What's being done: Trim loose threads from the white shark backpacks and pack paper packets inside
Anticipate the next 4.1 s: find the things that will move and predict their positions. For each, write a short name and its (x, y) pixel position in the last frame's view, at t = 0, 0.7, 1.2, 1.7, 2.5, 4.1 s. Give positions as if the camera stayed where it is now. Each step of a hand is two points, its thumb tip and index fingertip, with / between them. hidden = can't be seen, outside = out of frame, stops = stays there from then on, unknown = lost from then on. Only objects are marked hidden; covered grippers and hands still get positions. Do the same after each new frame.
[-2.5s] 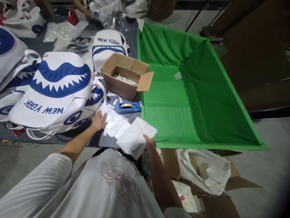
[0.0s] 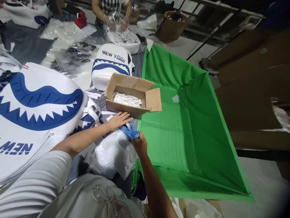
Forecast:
blue tape dispenser: (130, 131) (130, 132) (133, 123) (131, 119) (131, 116) (131, 116)
small open cardboard box: (130, 96) (121, 91) (113, 90) (112, 88) (112, 81) (112, 87)
stack of white fabric sheets: (117, 154) (117, 154) (117, 154) (117, 154) (117, 154) (109, 149)
left hand: (121, 122)/(132, 119) (101, 89)/(102, 87) (90, 94)/(94, 95) (90, 91)/(92, 89) (104, 101)/(107, 92) (97, 158)/(95, 153)
right hand: (133, 139)/(136, 131) (134, 144)/(139, 139) (130, 129)/(138, 129) (128, 128)/(136, 128) (107, 87)/(109, 86) (99, 168)/(97, 161)

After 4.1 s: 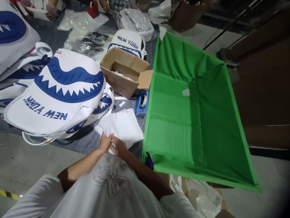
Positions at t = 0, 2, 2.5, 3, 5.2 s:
stack of white fabric sheets: (122, 128) (132, 113) stops
white shark backpack: (59, 92) (59, 92) (59, 92) (76, 96) hidden
right hand: (114, 142)/(113, 137) (131, 81)/(129, 80) (131, 103)/(133, 102) (132, 116)/(133, 111) (118, 83)/(118, 83)

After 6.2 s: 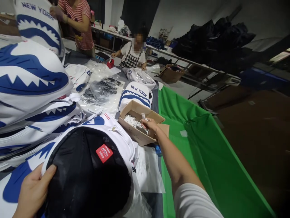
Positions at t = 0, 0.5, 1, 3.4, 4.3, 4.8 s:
white shark backpack: (88, 167) (97, 169) (88, 171) (103, 163) (84, 178) (82, 179)
small white paper packets: (144, 117) (100, 155) hidden hidden hidden hidden
white fabric sheet: hidden hidden hidden hidden (129, 163) (118, 155)
left hand: (58, 163)/(57, 164) (47, 200)/(43, 213) outside/(17, 209) (44, 210)/(44, 176) outside/(20, 189) outside/(18, 187)
right hand: (141, 119)/(144, 121) (95, 157)/(95, 160) (71, 165)/(74, 163) unknown

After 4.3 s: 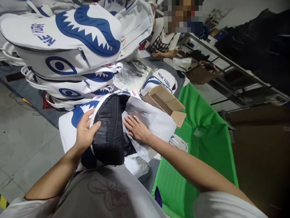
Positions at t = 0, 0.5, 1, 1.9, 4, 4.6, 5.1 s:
white shark backpack: (116, 127) (118, 126) (118, 124) (128, 124) (118, 121) (127, 127) (118, 124)
white fabric sheet: (152, 126) (143, 120) (141, 112) (142, 111) (139, 119) (140, 130) (137, 122)
left hand: (101, 122)/(96, 111) (102, 121)/(94, 110) (100, 120)/(93, 110) (113, 118)/(105, 105) (125, 120)/(123, 121) (126, 130)/(122, 125) (124, 128)/(124, 120)
right hand: (125, 132)/(123, 121) (122, 119)/(121, 109) (117, 113)/(117, 103) (120, 118)/(115, 108) (132, 145)/(134, 144) (133, 142)/(131, 145) (131, 135)/(130, 137)

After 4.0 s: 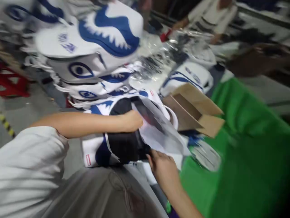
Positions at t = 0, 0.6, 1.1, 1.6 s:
white shark backpack: (134, 127) (143, 134) (134, 129) (132, 127)
white fabric sheet: (159, 128) (159, 139) (156, 129) (151, 129)
left hand: (142, 127)/(140, 128) (143, 138)/(138, 131) (140, 135)/(141, 126) (139, 133)/(141, 125)
right hand: (149, 156)/(151, 154) (150, 151)/(147, 153) (148, 143)/(146, 145) (142, 156)/(141, 155)

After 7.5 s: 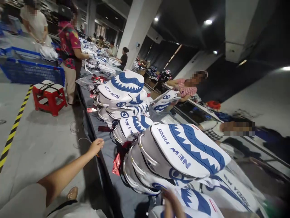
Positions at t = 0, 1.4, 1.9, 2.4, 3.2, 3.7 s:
stack of white shark backpacks: (174, 163) (174, 163) (174, 163) (174, 163) (166, 151) (180, 181)
white shark backpack: (134, 127) (132, 118) (126, 116) (121, 113) (127, 119) (127, 119)
stack of white shark backpacks: (122, 96) hidden hidden (113, 88) (124, 101) (124, 101)

